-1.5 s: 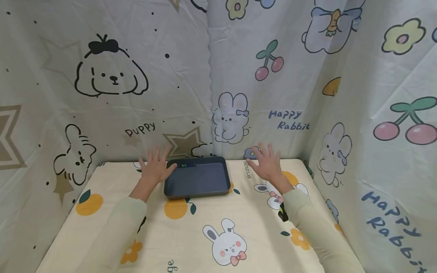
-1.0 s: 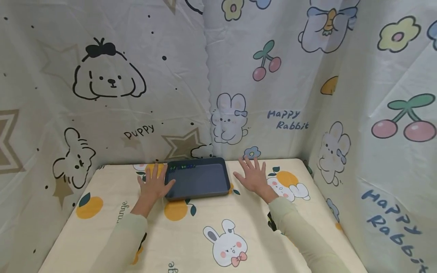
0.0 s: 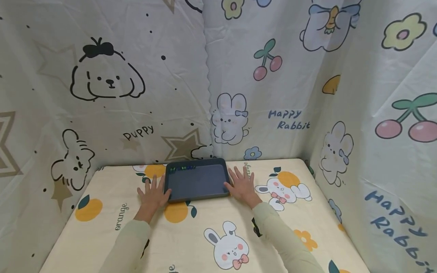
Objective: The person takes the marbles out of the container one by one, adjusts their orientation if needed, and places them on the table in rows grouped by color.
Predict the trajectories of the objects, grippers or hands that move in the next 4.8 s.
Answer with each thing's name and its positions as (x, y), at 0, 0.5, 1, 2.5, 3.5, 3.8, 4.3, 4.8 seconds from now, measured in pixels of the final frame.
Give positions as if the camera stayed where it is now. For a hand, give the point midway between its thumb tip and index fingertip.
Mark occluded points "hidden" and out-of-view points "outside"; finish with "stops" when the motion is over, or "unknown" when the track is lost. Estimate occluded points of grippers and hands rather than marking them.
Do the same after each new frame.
dark rectangular tray: (197, 180) (197, 180) (196, 179) (202, 179) (214, 179) (217, 180) stops

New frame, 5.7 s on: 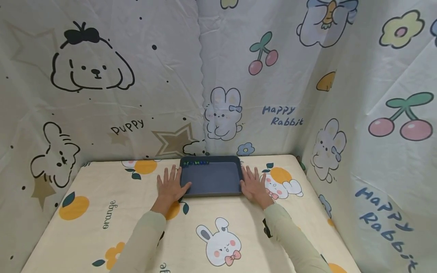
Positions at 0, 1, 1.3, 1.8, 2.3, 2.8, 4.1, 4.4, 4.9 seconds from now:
right hand: (241, 172) (221, 168) (214, 165) (209, 164) stops

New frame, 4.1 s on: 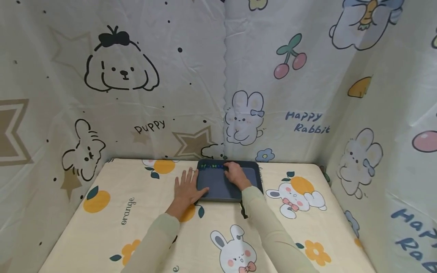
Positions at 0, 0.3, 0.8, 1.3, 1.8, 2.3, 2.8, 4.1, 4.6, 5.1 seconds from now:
green glass marble: hidden hidden hidden hidden (225, 167) (221, 175) (217, 190) (210, 213) stops
right hand: (224, 167) (224, 167) (225, 168) (224, 167) (224, 168) (220, 173) (216, 188) (210, 211) stops

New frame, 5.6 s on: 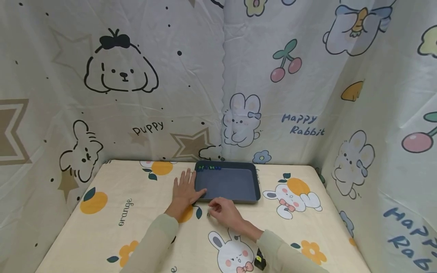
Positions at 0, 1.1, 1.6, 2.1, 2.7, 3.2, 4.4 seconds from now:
green glass marble: hidden hidden hidden hidden hidden (214, 170) (221, 177)
right hand: (209, 206) (213, 169) (209, 166) (210, 166) (212, 168) (212, 173) (220, 177)

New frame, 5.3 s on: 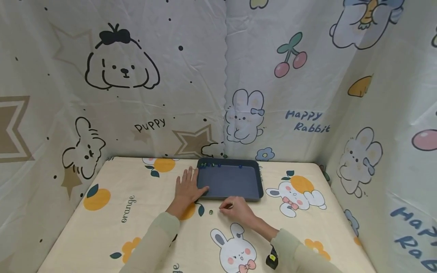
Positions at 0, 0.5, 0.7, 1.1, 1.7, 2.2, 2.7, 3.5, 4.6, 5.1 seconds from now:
right hand: (220, 207) (218, 211) (218, 211) (217, 211) (216, 212) (216, 212) (220, 199) (218, 167) (211, 166) (211, 166)

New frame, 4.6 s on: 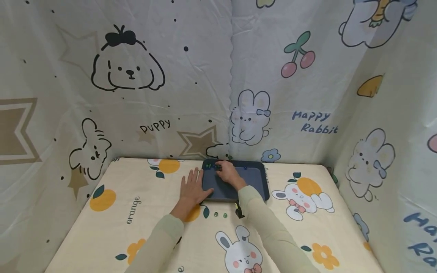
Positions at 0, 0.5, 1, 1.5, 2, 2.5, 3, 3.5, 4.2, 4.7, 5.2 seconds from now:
green glass marble: hidden hidden hidden (220, 168) (221, 169) (226, 177) (232, 193) (235, 205) (236, 213) stops
right hand: (215, 167) (216, 167) (216, 168) (218, 170) (221, 169) (224, 176) (230, 193) (235, 205) (237, 212) stops

